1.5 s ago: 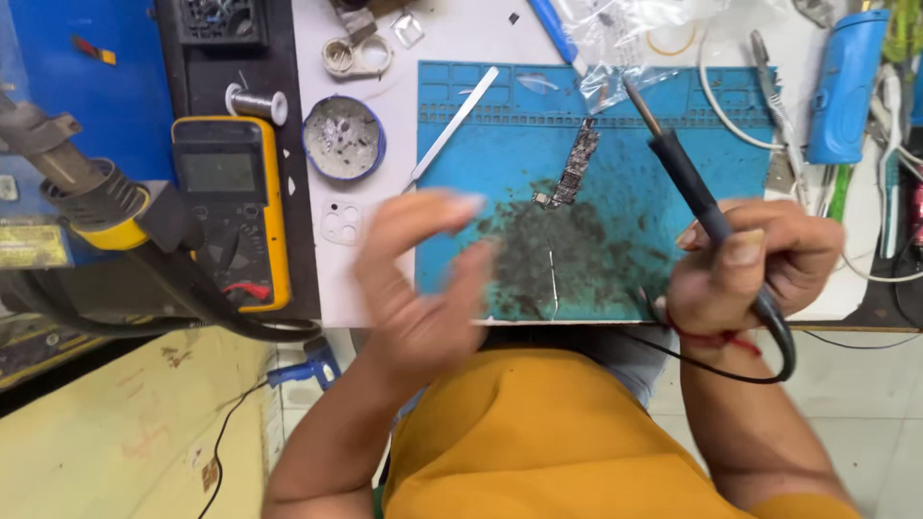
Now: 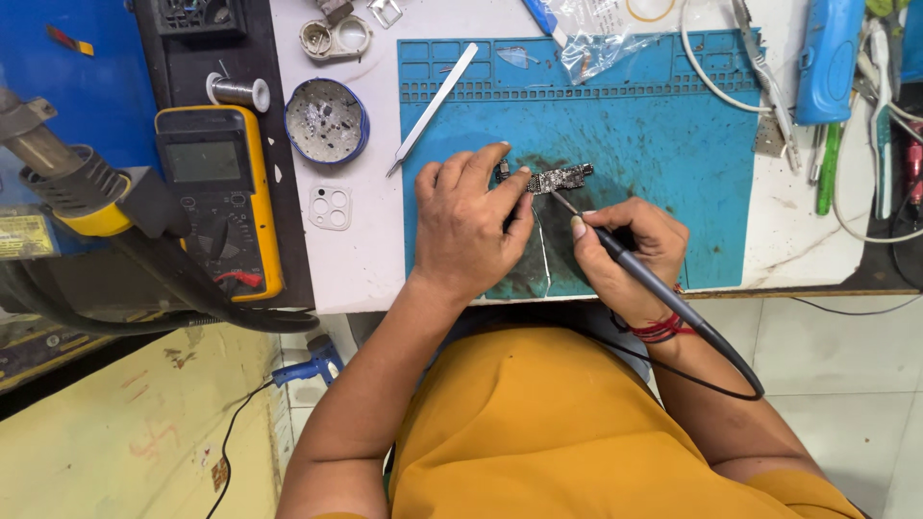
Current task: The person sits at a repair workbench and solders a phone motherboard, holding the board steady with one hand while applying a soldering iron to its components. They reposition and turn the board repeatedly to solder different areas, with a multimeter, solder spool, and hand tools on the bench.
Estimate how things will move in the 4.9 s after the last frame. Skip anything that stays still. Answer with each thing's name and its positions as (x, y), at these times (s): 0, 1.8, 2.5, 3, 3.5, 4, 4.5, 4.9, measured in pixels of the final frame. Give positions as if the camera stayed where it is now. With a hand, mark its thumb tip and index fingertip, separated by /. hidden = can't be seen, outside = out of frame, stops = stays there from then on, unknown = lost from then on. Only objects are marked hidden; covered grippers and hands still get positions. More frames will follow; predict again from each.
black and grey soldering iron: (629, 264) hidden hidden (715, 237) (644, 257) (634, 253) (633, 253) (644, 245)
phone motherboard: (547, 180) (544, 217) (544, 217) (544, 217) (544, 191) stops
left hand: (527, 204)/(525, 176) outside/(126, 449) (255, 395)/(154, 307) (539, 204)/(524, 157) (530, 201)/(526, 179) stops

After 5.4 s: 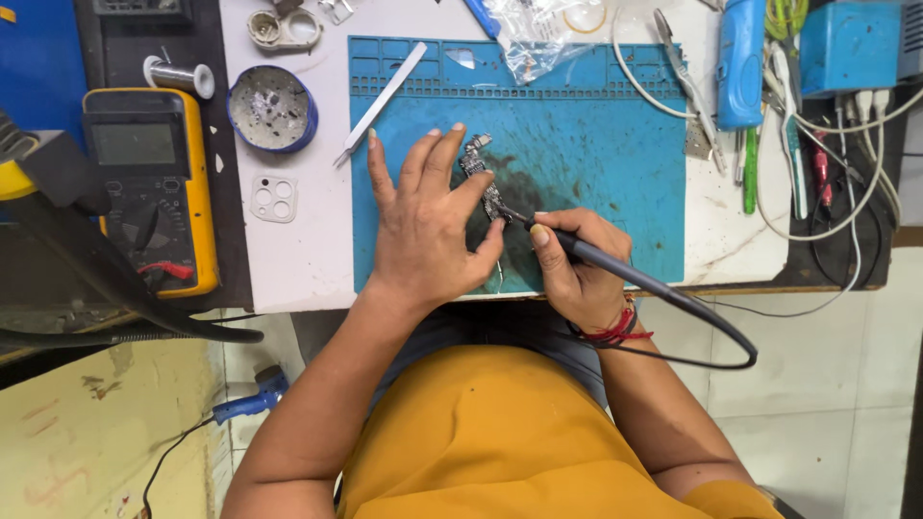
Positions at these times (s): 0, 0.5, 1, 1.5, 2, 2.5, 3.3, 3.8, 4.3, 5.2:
black and grey soldering iron: (590, 255) (585, 257) (585, 256) (581, 256) (608, 249) (607, 252) (583, 258) (581, 259) (582, 254) (585, 253)
phone motherboard: (486, 185) (486, 187) (487, 186) (485, 184) (487, 192) (503, 199) stops
left hand: (498, 227)/(484, 179) (496, 229)/(488, 184) (496, 228)/(489, 184) (495, 230)/(489, 185) (487, 234)/(490, 186) (489, 232)/(473, 203) (484, 235)/(469, 213) stops
right hand: (536, 226)/(543, 218) (527, 227)/(536, 219) (527, 226)/(534, 218) (527, 225)/(534, 218) (553, 215)/(557, 206) (544, 218)/(547, 215) (528, 222)/(536, 225) stops

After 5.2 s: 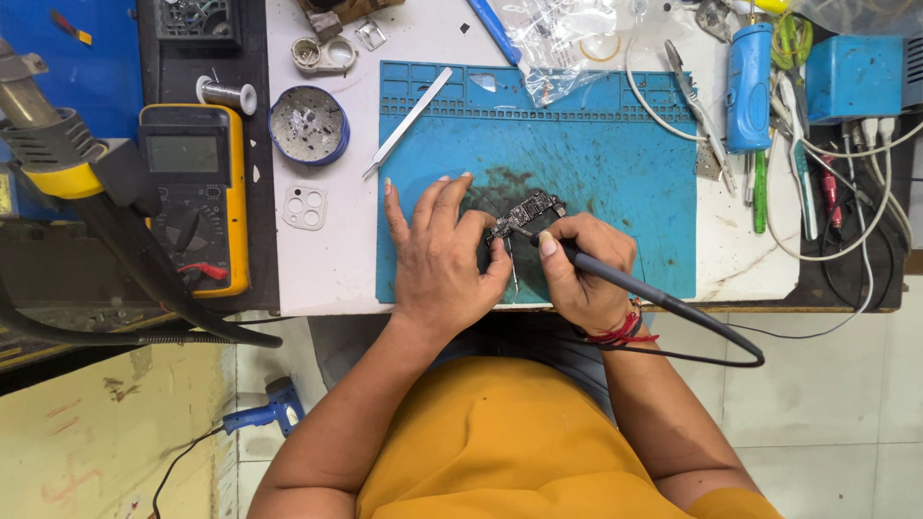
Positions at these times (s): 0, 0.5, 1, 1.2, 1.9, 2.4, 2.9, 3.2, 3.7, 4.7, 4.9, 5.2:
right hand: (544, 235)/(551, 238) (546, 233)/(552, 237) (546, 231)/(553, 236) (548, 232)/(556, 237) (547, 233)/(556, 238) (546, 232)/(553, 236) (548, 229)/(554, 233) (546, 230)/(552, 232) (545, 231)/(552, 232) (542, 229)/(550, 230) (541, 230)/(548, 232) (541, 220)/(554, 208)

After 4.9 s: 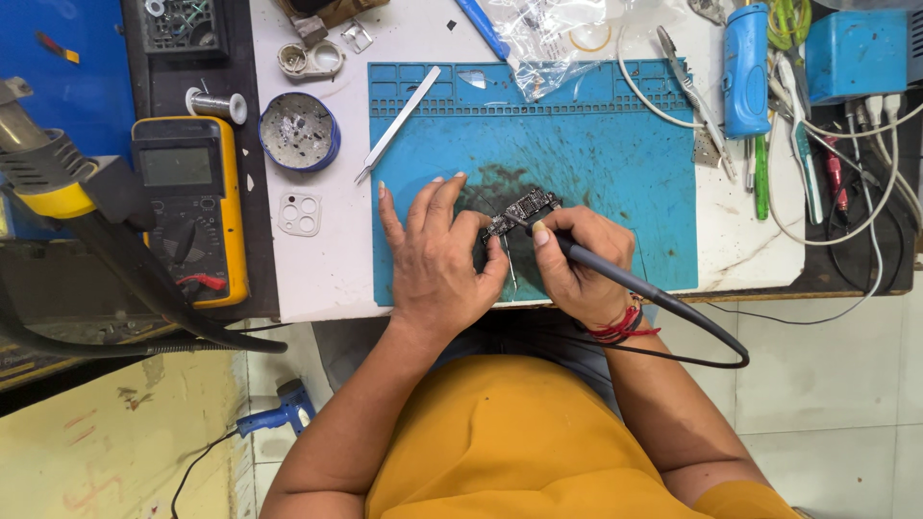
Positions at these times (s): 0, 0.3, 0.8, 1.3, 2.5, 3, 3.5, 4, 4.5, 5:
black and grey soldering iron: (588, 259) (586, 254) (577, 249) (619, 258) (603, 264) stops
phone motherboard: (518, 211) (515, 215) (518, 231) stops
left hand: (496, 244)/(482, 228) (494, 241)/(484, 223) (511, 246)/(487, 205) (531, 271)/(502, 191) stops
right hand: (539, 226)/(547, 227) (538, 216)/(551, 203) (534, 215)/(552, 193) (560, 227)/(560, 228) (549, 232)/(552, 234) stops

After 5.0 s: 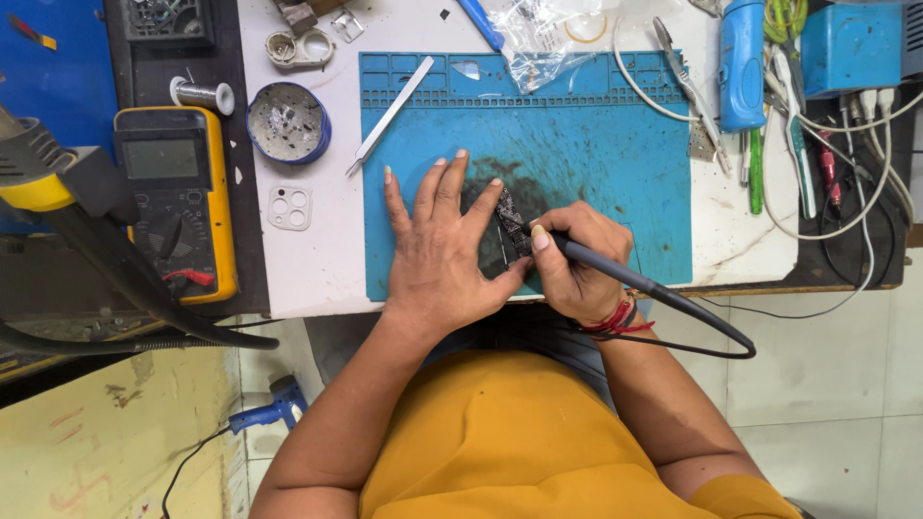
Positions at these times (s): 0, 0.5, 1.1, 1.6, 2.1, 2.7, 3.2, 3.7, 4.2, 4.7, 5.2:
black and grey soldering iron: (591, 258) (588, 258) (594, 260) (591, 260) (587, 262) (587, 262) (610, 259) (609, 243) (613, 258) (601, 261) (601, 261)
right hand: (540, 226)/(540, 227) (540, 225)/(541, 226) (540, 226)/(541, 227) (538, 226)/(540, 227) (539, 224)/(540, 226) (537, 225)/(539, 227) (560, 215)/(564, 208) (568, 206)/(576, 189) (563, 223)/(567, 225) (549, 222)/(555, 226) (548, 222)/(556, 227)

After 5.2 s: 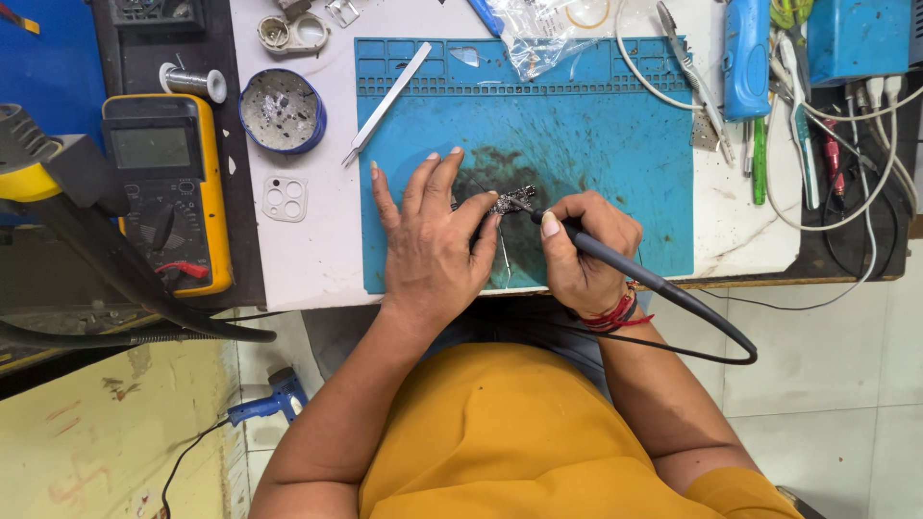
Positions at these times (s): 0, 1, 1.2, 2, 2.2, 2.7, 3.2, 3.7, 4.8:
black and grey soldering iron: (601, 252) (601, 251) (599, 251) (596, 253) (604, 239) (570, 240) (606, 248) (599, 252) (598, 248)
left hand: (497, 222)/(490, 199) (497, 223)/(490, 200) (497, 222)/(490, 199) (496, 221)/(490, 200) (495, 222)/(491, 200) (487, 215)/(476, 174) stops
right hand: (548, 213)/(556, 218) (548, 212)/(555, 217) (547, 212)/(553, 216) (548, 214)/(553, 216) (565, 199)/(577, 190) (532, 200)/(552, 184) (554, 215)/(555, 221) stops

